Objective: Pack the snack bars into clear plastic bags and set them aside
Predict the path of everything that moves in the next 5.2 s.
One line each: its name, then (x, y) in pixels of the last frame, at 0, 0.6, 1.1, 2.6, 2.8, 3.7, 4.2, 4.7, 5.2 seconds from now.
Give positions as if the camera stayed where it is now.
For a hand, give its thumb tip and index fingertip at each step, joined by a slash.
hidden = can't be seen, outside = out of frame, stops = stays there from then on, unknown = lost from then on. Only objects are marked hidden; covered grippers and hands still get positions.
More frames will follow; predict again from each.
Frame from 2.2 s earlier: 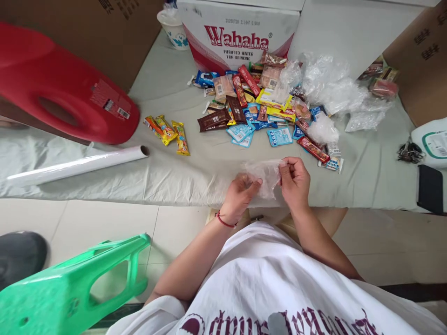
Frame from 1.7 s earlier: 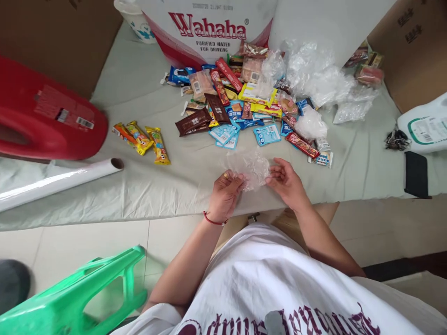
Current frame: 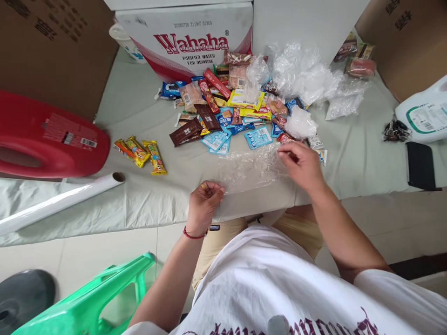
clear plastic wrap sheet: (251, 170) (258, 172) (251, 178) (251, 187) (246, 187) (256, 181) (253, 185) (248, 192) (262, 185)
dark brown snack bars: (193, 128) (193, 128) (193, 128) (193, 128) (193, 128) (193, 128) (193, 128) (179, 137) (236, 139)
left hand: (226, 187)/(219, 189) (208, 167)/(206, 171) (229, 164)/(225, 167) (214, 164)/(214, 172) (196, 177)/(192, 178) (233, 171)/(234, 154) (238, 175)/(235, 155) stops
right hand: (290, 154)/(287, 153) (236, 159)/(231, 160) (231, 163)/(228, 156) (287, 172)/(287, 173) (285, 172)/(285, 175) (266, 133)/(264, 130) (212, 125)/(220, 121) (191, 141)/(180, 130) (234, 154)/(227, 135)

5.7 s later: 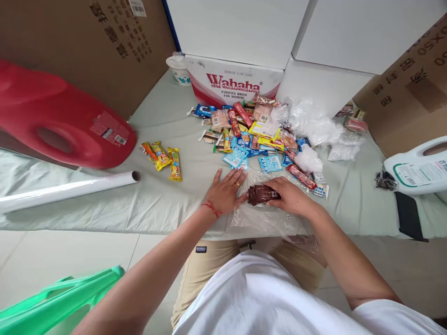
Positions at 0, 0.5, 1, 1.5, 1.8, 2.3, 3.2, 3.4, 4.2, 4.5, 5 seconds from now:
clear plastic wrap sheet: (272, 214) (271, 219) (270, 219) (268, 217) (270, 218) (268, 212) (261, 205) (262, 205) (266, 202) (261, 202) (271, 203)
dark brown snack bars: (263, 195) (260, 198) (263, 201) (261, 198) (266, 199) (271, 202) (271, 201) (272, 202) (270, 202) (270, 202) (277, 204)
left hand: (247, 194)/(248, 174) (247, 193)/(248, 174) (248, 194)/(248, 174) (248, 193)/(248, 174) (248, 194)/(248, 174) (247, 193)/(247, 174) (233, 247)/(251, 246) (271, 253)/(287, 245) (248, 218)/(248, 208) (213, 193)/(214, 197) (274, 213)/(278, 204)
right hand: (267, 203)/(260, 185) (264, 207)/(258, 190) (265, 211)/(262, 193) (262, 208)/(260, 190) (266, 210)/(264, 191) (267, 247)/(273, 210) (268, 193)/(270, 195) (268, 192)/(268, 195) (268, 190)/(264, 191) stops

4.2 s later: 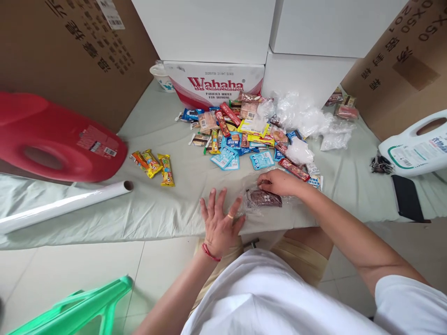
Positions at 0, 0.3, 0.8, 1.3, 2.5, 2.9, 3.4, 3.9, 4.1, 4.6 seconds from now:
clear plastic wrap sheet: (260, 199) (255, 199) (263, 200) (267, 192) (262, 196) (255, 198) (278, 194) (275, 195) (274, 198) (264, 195)
left hand: (242, 216)/(241, 206) (206, 195)/(207, 198) (267, 208)/(270, 199) (261, 200)/(264, 194) (237, 196)/(229, 180) (221, 192)/(217, 191) (259, 195)/(258, 197) (263, 208)/(268, 193) (264, 208)/(269, 194) (266, 213)/(275, 200)
right hand: (261, 187)/(258, 188) (261, 187)/(257, 188) (262, 188)/(258, 188) (278, 173)/(274, 169) (262, 209)/(247, 203) (262, 210)/(246, 207) (263, 213)/(250, 212) (290, 190)/(291, 181) (291, 200)/(290, 201) (272, 191)/(273, 195)

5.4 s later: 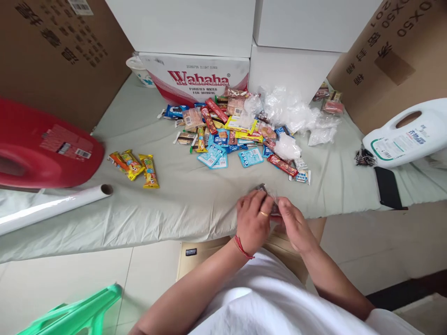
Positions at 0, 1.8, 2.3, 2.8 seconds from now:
clear plastic wrap sheet: (271, 203) (328, 100) stops
dark brown snack bars: (271, 205) (329, 102) stops
white paper cup: (141, 72) (141, 72) (141, 72) (109, 103)
left hand: (267, 209)/(272, 198) (184, 217)/(184, 209) (158, 177)/(162, 177) (137, 116)/(125, 106)

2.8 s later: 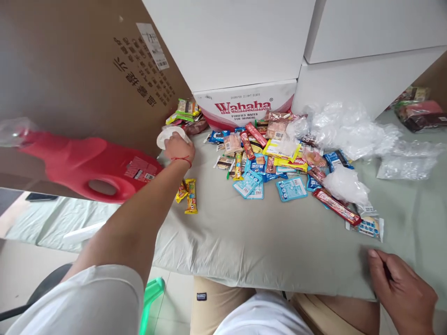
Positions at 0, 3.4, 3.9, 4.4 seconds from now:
white paper cup: (170, 140) outside stops
red translucent snack bowl: (189, 119) (189, 119) (186, 120) (184, 151)
left hand: (190, 143)/(182, 135) (248, 165)/(249, 166) (207, 130)/(201, 127) (198, 174)/(192, 177)
right hand: (370, 255)/(370, 258) (408, 261)/(405, 252) unknown

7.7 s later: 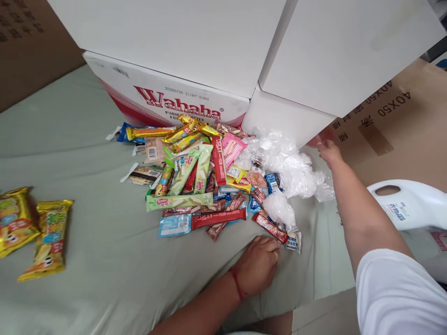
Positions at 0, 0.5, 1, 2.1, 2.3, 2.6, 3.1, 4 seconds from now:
small crumpled clear plastic bag: (324, 188) (324, 188) (339, 200) (316, 190) (303, 197) (300, 203) hidden hidden
white crumpled plastic wad: (279, 208) (279, 208) (279, 208) (279, 208) (279, 208) (277, 211) (274, 194) (283, 196)
bunch of crumpled clear plastic bags: (285, 162) (285, 162) (285, 162) (285, 162) (285, 162) (285, 162) (276, 153) (286, 156)
left hand: (276, 263)/(278, 265) (276, 249)/(277, 253) (282, 249)/(276, 248) (272, 239)/(275, 217) (272, 238)/(275, 219) (273, 237)/(275, 222) (273, 240)/(271, 206) (275, 244)/(273, 204)

